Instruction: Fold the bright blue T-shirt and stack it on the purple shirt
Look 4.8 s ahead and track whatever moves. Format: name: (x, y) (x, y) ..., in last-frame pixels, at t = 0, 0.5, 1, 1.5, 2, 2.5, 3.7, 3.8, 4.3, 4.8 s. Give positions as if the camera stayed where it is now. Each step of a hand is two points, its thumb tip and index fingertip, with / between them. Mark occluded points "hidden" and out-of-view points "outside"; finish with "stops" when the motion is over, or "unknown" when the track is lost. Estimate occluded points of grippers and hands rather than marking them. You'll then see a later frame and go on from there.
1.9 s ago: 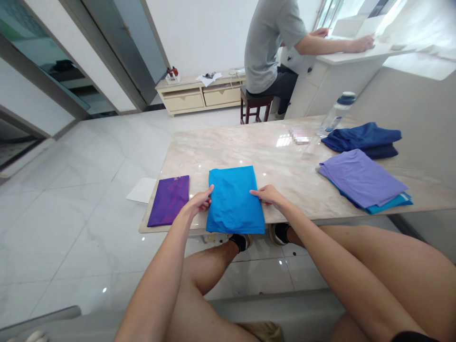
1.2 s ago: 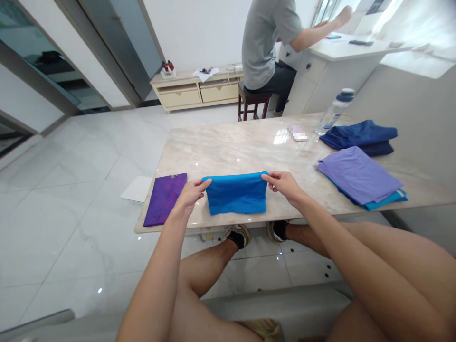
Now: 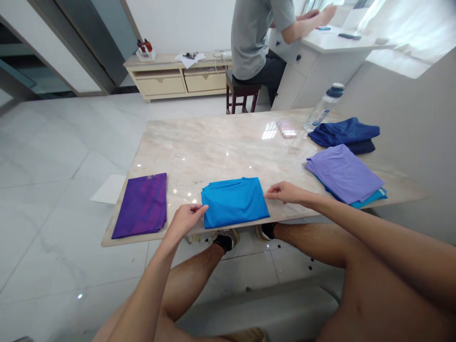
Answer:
bright blue T-shirt: (234, 201) (234, 200) (236, 192) (237, 192) (237, 190) (246, 186) (248, 184) (248, 185) (182, 222) (129, 217)
left hand: (210, 208)/(206, 214) (207, 194)/(204, 199) (212, 184)/(211, 186) (216, 181)/(212, 180) (208, 181)/(207, 184) (236, 184)/(237, 174) (240, 177)/(228, 182) (240, 179)/(229, 183) (152, 233)/(151, 224) (118, 233)/(114, 231)
right hand: (260, 200)/(266, 200) (258, 189)/(265, 194) (255, 184)/(253, 177) (253, 185)/(251, 178) (261, 173)/(261, 176) (262, 175)/(257, 169) (260, 182)/(264, 184) (259, 179)/(261, 180) (203, 188)/(198, 184) (135, 182)/(128, 182)

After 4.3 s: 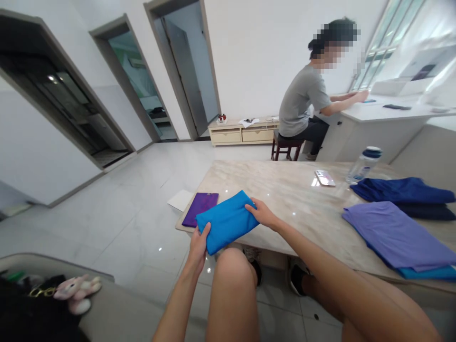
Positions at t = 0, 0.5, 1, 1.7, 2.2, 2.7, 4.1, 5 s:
bright blue T-shirt: (227, 220) (196, 213) (200, 210) stops
left hand: (211, 221)/(209, 219) (190, 220)/(186, 220) (184, 227)/(181, 231) (203, 219)/(200, 211) (240, 266)/(247, 260) (304, 285)/(307, 268) (290, 277)/(296, 265) (301, 306)/(300, 278)
right hand: (243, 205)/(240, 203) (203, 195)/(199, 194) (203, 191)/(201, 191) (205, 198)/(202, 194) (277, 192)/(273, 188) outside/(390, 327) (323, 247)/(319, 241) (323, 277)/(321, 287)

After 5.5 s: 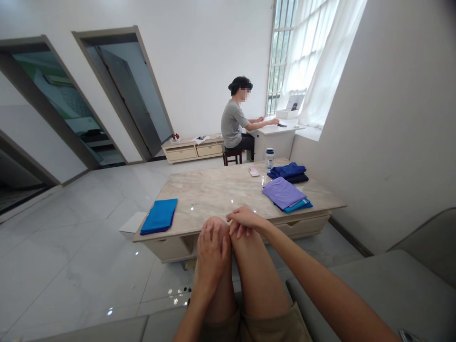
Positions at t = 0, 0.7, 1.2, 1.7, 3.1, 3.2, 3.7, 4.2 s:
right hand: (227, 219)/(227, 223) (228, 210)/(228, 211) (236, 207)/(235, 206) (244, 225)/(242, 222) unknown

